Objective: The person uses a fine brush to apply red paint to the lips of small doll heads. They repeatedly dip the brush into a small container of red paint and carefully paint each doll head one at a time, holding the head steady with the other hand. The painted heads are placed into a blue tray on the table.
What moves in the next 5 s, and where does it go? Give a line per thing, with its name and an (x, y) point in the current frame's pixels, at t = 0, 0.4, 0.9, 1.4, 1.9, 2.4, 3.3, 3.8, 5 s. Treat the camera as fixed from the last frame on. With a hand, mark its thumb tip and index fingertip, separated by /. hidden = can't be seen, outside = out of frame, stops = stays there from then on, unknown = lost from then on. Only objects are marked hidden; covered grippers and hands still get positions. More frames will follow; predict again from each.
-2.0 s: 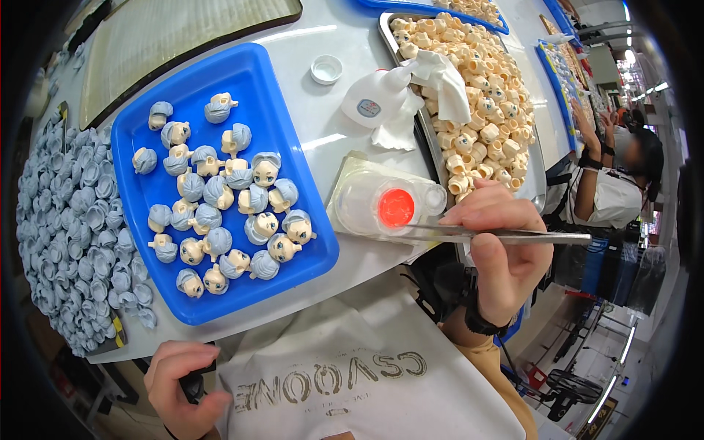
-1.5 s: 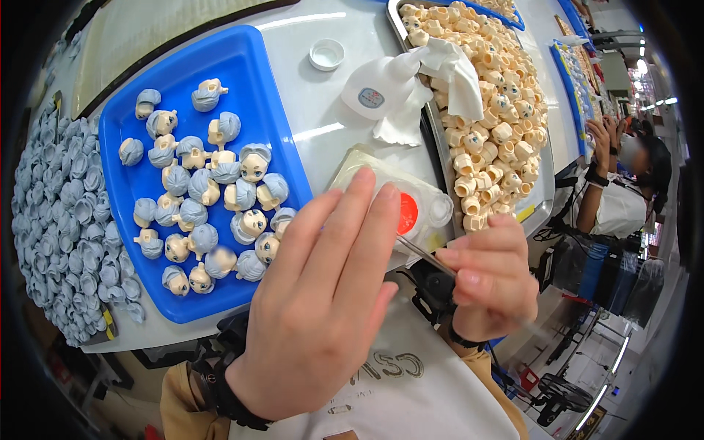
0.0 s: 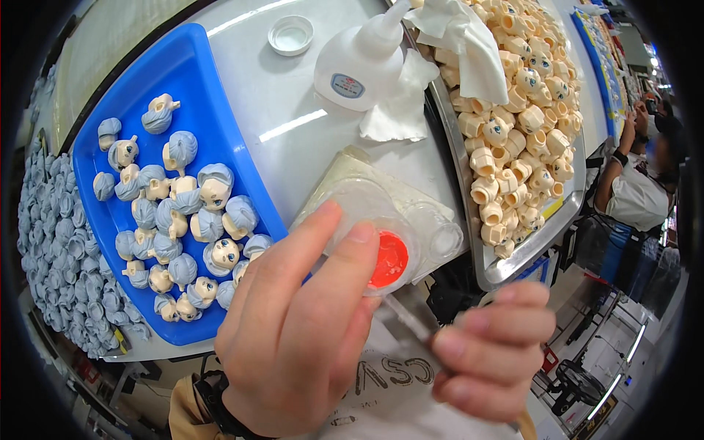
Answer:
metal tweezers: (438, 343) (467, 334) (416, 351) (443, 340) (419, 356) (439, 349) (448, 357) (411, 424) (436, 336)
left hand: (341, 301)/(359, 236) (338, 304)/(362, 237) (335, 295)/(361, 231) (331, 291)/(358, 231) (341, 285)/(357, 233) (332, 289)/(357, 234) (342, 292)/(360, 229) (321, 407)/(311, 397) (346, 300)/(351, 204)
right hand: (425, 389)/(445, 386) (440, 350)/(474, 341) (404, 381)/(412, 387) (437, 370)/(467, 359) (407, 388)/(426, 384) (419, 371)/(456, 364) (441, 384)/(475, 378) outside/(461, 429) (399, 326)/(445, 352)

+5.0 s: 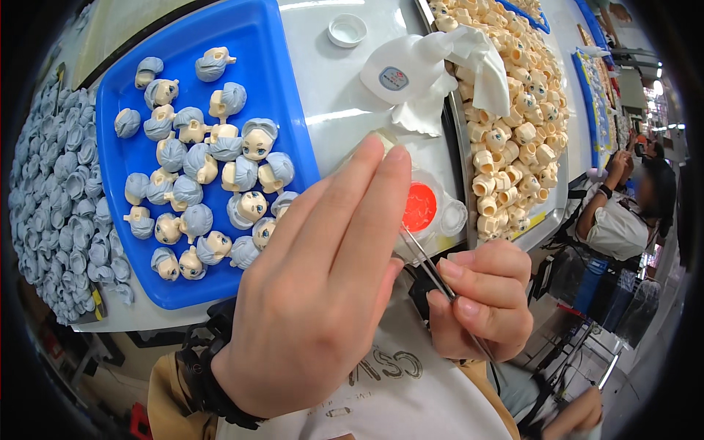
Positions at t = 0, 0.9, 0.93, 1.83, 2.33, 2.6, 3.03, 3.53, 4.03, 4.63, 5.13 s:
metal tweezers: (449, 295) (421, 299) (421, 299) (417, 297) (454, 298) (450, 296) (440, 304) (440, 298) (430, 299) (441, 301) (444, 296)
left hand: (364, 263)/(399, 161) (352, 247)/(408, 177) (351, 248)/(408, 179) (358, 243)/(405, 180) (362, 254)/(399, 168) (360, 251)/(396, 172) (357, 253)/(395, 190) stops
right hand: (411, 290)/(460, 305) (407, 294)/(423, 313) (406, 295)/(421, 314) (418, 325)/(422, 328) (409, 325)/(464, 311) (401, 307)/(455, 295) (423, 299)/(450, 293) (420, 297)/(433, 287) (394, 299)/(405, 308) (428, 296)/(438, 286) (425, 295)/(432, 280)

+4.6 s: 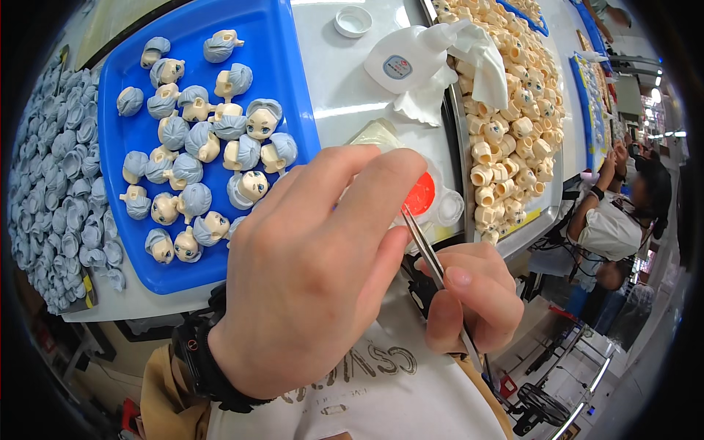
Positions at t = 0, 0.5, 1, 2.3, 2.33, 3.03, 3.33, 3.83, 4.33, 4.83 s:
metal tweezers: (443, 286) (446, 281) (441, 279) (450, 265) (450, 265) (461, 283) (451, 280) (433, 283) (445, 286) (433, 283)
right hand: (429, 283)/(442, 268) (426, 283)/(436, 262) (409, 283)/(417, 275) (433, 265)/(432, 258) (435, 265)/(435, 257) (462, 299)/(477, 268) (432, 286)/(440, 262) (415, 278)/(405, 288) (427, 288)/(438, 271) (422, 278)/(411, 299)

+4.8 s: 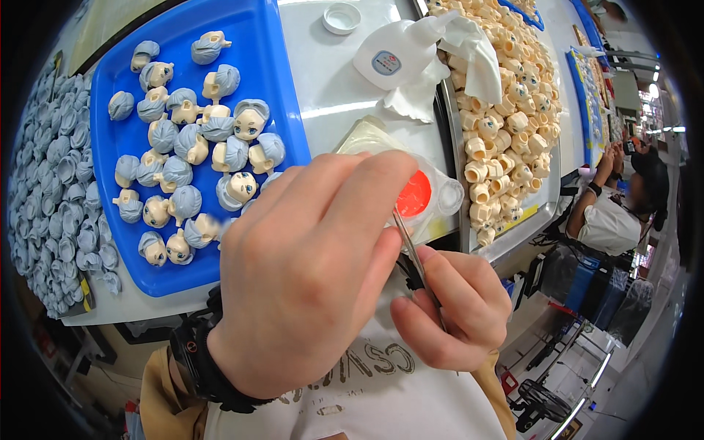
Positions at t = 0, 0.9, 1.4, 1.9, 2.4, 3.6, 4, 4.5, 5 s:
metal tweezers: (427, 284) (439, 286) (429, 283) (462, 241) (436, 225) (436, 224) stops
left hand: (353, 229)/(391, 171) (361, 235)/(390, 173) (360, 233)/(393, 170) (354, 211)/(367, 188) (367, 205)/(379, 196) (349, 194)/(381, 148) (366, 198)/(390, 157) (355, 190)/(395, 154) (348, 201)/(388, 151)
right hand: (416, 278)/(403, 300) (417, 291)/(435, 278) (410, 297)/(417, 306) (419, 234)/(436, 198) (406, 235)/(411, 204) (397, 228)/(411, 208) (401, 227)/(412, 203) (409, 230)/(416, 196) (397, 220)/(412, 200)

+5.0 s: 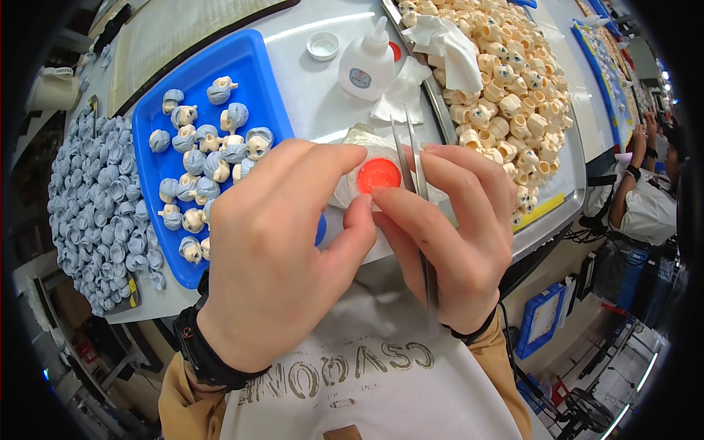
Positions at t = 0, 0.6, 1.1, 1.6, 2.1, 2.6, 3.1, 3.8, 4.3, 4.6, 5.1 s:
metal tweezers: (421, 211) (421, 211) (422, 212) (425, 212) (425, 212) (424, 212) (424, 212) (460, 259) (424, 271) (430, 267) (435, 270)
left hand: (332, 201)/(357, 154) (315, 187)/(343, 153) (340, 202)/(366, 173) (336, 217)/(358, 187) (323, 202)/(350, 180) (328, 219)/(351, 188) (320, 182)/(349, 161) (266, 281)/(260, 273) (299, 315)/(290, 296) (348, 297)/(350, 193) (361, 302)/(347, 195)
right hand: (389, 217)/(389, 194) (389, 216)/(390, 195) (391, 219)/(391, 194) (387, 211)/(393, 194) (381, 211)/(392, 190) (383, 214)/(391, 195) (383, 210)/(390, 195) (427, 299)/(436, 254) (409, 280)/(396, 266) (412, 280)/(406, 284) (435, 285)/(443, 252)

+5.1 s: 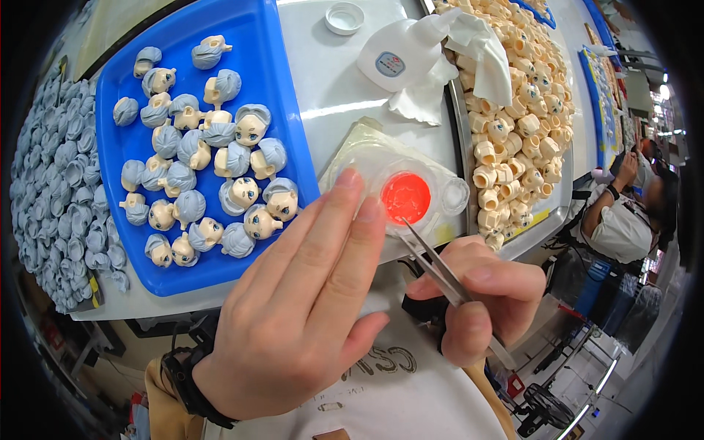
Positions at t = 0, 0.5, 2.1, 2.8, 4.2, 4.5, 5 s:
metal tweezers: (458, 294) (441, 374) (463, 393) (494, 384) (427, 274) (415, 272) (447, 276)
left hand: (363, 316)/(370, 204) (368, 387)/(348, 360) (340, 426)/(324, 406) (351, 402)/(332, 393) (354, 248)/(375, 174) (345, 247)/(372, 174) (362, 243)/(376, 167)
right hand: (450, 306)/(473, 279) (438, 406)/(464, 382) (505, 397)/(494, 386) (557, 373)/(503, 370) (393, 278)/(405, 272) (388, 279)/(393, 271) (416, 287)/(425, 259)

